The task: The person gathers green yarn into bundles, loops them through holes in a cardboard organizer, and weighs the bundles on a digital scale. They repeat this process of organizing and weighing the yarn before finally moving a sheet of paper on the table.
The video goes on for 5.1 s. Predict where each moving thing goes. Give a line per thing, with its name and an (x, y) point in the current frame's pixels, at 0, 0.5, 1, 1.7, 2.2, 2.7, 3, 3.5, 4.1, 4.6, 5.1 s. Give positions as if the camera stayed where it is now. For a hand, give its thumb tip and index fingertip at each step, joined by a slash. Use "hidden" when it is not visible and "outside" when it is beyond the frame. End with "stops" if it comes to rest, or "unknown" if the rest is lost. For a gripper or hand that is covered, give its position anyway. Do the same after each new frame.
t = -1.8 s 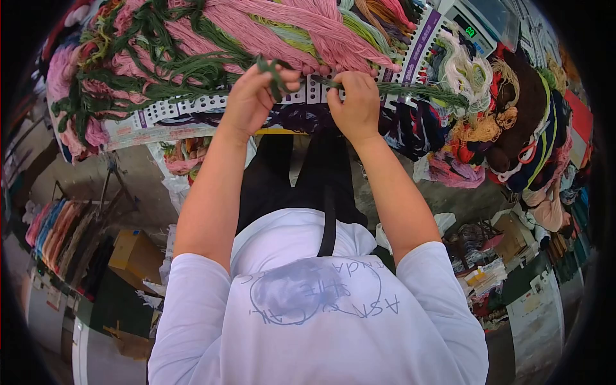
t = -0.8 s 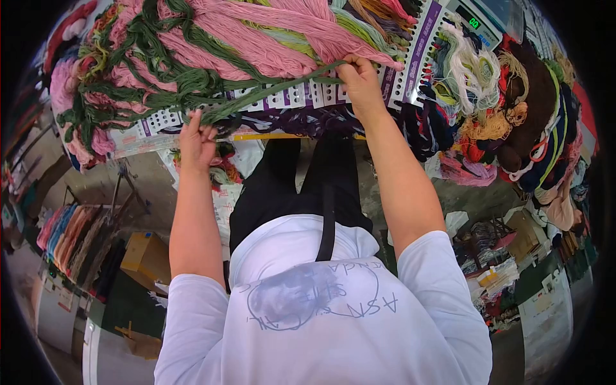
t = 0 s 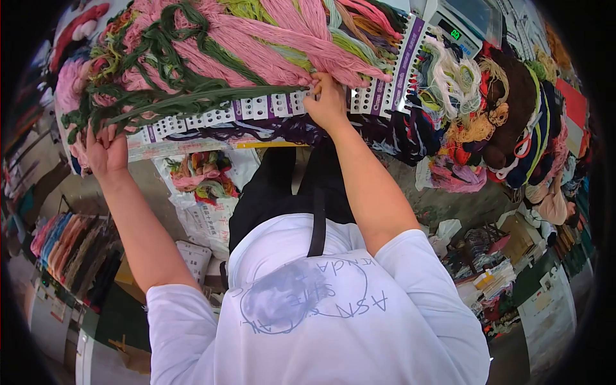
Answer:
green yarn bundle: (207, 96) (186, 132) hidden hidden hidden hidden hidden hidden hidden hidden hidden
green yarn bundle: hidden (89, 87) hidden hidden hidden hidden hidden (580, 133) (571, 149) hidden (474, 4)
left hand: (88, 121)/(91, 132) (29, 100)/(45, 78) unknown
right hand: (310, 95)/(317, 80) (330, 83)/(331, 83) unknown

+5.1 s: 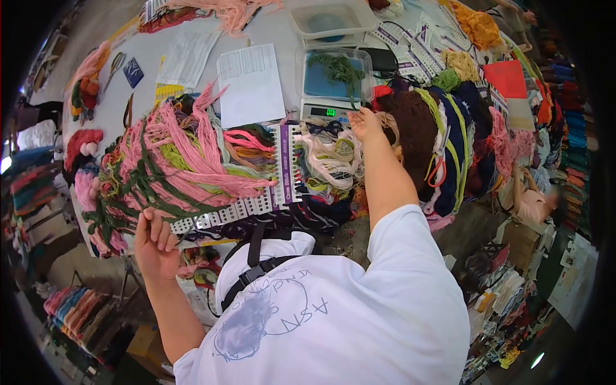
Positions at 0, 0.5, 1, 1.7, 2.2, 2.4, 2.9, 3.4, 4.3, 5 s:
green yarn bundle: (338, 70) (339, 70) (339, 70) (222, 226) (175, 289) (171, 296) (175, 290) (371, 198) (261, 193) (232, 207)
left hand: (141, 215)/(150, 218) (150, 201)/(160, 199) (138, 220)/(143, 214) (198, 239)/(222, 242) (177, 301)/(176, 265) (173, 306)/(172, 270) (166, 304)/(175, 277) (83, 257)/(84, 256) (237, 205)/(241, 202) (188, 210)/(191, 208)
right hand: (360, 107)/(356, 110) (364, 109)/(361, 111) (361, 103)/(358, 109) (223, 236)/(218, 235) (189, 300)/(188, 299) (186, 306)/(184, 304) (199, 290)/(196, 291) (464, 194)/(456, 189) (243, 201)/(245, 200) (252, 206)/(251, 200)

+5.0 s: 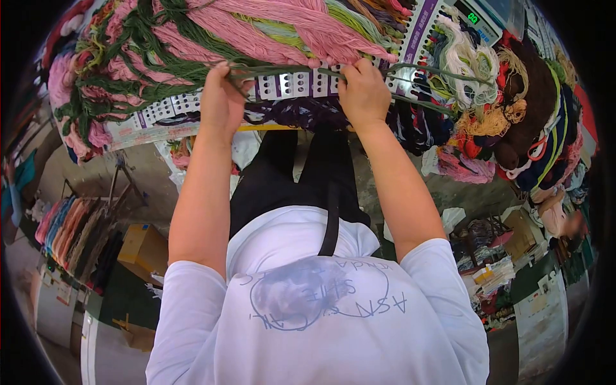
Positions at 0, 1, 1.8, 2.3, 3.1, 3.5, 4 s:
green yarn bundle: (322, 71) (282, 75) (205, 74) (55, 211) hidden hidden hidden
thick green yarn skein: hidden hidden (85, 104) (85, 104) (88, 96) (61, 116) hidden
left hand: (223, 66)/(230, 64) (209, 93)/(204, 95) (90, 100)/(91, 105) (21, 199)/(20, 193) (72, 121)/(75, 125) (34, 144)/(36, 145) unknown
right hand: (344, 81)/(346, 72) (348, 64)/(350, 61) (321, 70)/(335, 60) (175, 96)/(183, 78) unknown

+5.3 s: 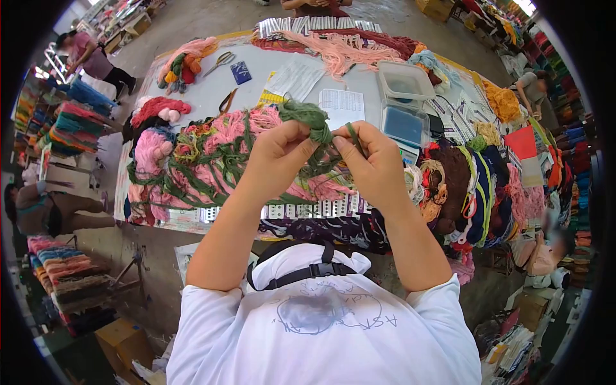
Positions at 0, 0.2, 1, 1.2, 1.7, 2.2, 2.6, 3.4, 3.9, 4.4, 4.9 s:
thick green yarn skein: (313, 130) (324, 123) (319, 140) (325, 125) (331, 127) (338, 129) (309, 134) (242, 141) (257, 129) (356, 134) (355, 144)
green yarn bundle: (354, 137) (351, 132) hidden hidden hidden hidden hidden (425, 118) (479, 116) (401, 120) (384, 139)
left hand: (316, 141)/(321, 133) (312, 129)/(315, 130) (285, 141)/(304, 149) (297, 143)/(307, 134) (312, 148)/(309, 147) (309, 133)/(311, 144) (222, 135)/(226, 146) (208, 81)/(211, 99) (253, 55)/(273, 48) (381, 113)/(390, 107) (371, 124)/(394, 124)
right hand: (340, 139)/(339, 137) (340, 147)/(339, 146) (331, 141)/(322, 143) (327, 150)/(324, 148) (324, 146)/(327, 146) (333, 141)/(328, 143) (410, 139)/(400, 153) (469, 76)/(454, 70) (481, 55)/(473, 51) (420, 131)/(421, 127) (377, 144)/(371, 142)

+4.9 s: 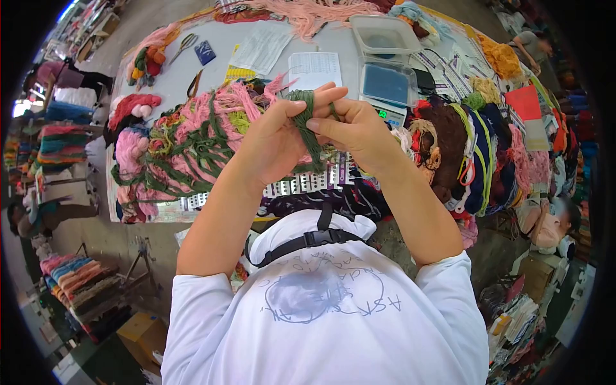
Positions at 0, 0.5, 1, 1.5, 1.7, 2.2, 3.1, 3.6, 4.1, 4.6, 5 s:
thick green yarn skein: (306, 120) (280, 106) (273, 150) (204, 158) (184, 170) (230, 121) (289, 92) (310, 89) (295, 104) (279, 138) (239, 179)
green yarn bundle: (335, 112) (335, 108) (375, 126) (452, 162) (474, 168) (497, 67) (387, 84) (387, 84) (389, 84) (314, 135) (279, 169)
left hand: (298, 102)/(338, 94) (299, 125)/(305, 94) (229, 136)/(235, 144) (95, 169)/(96, 173) (89, 164)/(93, 154) (139, 108)/(149, 104) (199, 94)/(211, 94) (246, 91)/(256, 93) (235, 112)/(246, 112) (280, 133)/(302, 127) (240, 165)/(261, 158)
right hand: (315, 125)/(310, 123) (314, 125)/(315, 125) (419, 114)/(410, 120) (526, 166)/(522, 161) (534, 152)/(529, 145) unknown

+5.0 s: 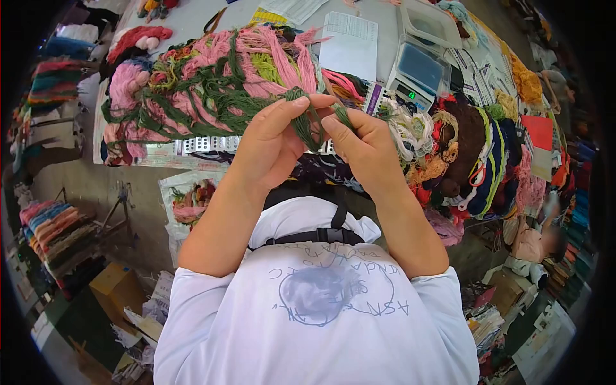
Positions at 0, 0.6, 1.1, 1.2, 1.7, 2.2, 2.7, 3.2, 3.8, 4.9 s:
thick green yarn skein: (300, 116) (284, 119) (274, 126) (239, 114) (272, 101) stops
green yarn bundle: (343, 117) (343, 137) (379, 152) (407, 152) (401, 149) (366, 134) (362, 133) (360, 133) (333, 135) (289, 133)
left hand: (301, 99)/(328, 98) (307, 144)/(312, 97) (234, 108)/(232, 116) (182, 96)/(177, 103) (250, 99)/(255, 100) (318, 138)/(316, 141) (315, 136)/(312, 134) (296, 126)/(301, 125) (325, 144)/(319, 138) (229, 130)/(227, 137)
right hand: (328, 125)/(324, 133) (324, 148)/(321, 147) (415, 163)/(410, 163) (467, 165)/(464, 166) (450, 154)/(443, 150) (326, 134)/(328, 136) (328, 141)/(331, 134) (339, 137)/(338, 134) (334, 141)/(334, 133) (333, 133)/(333, 133)

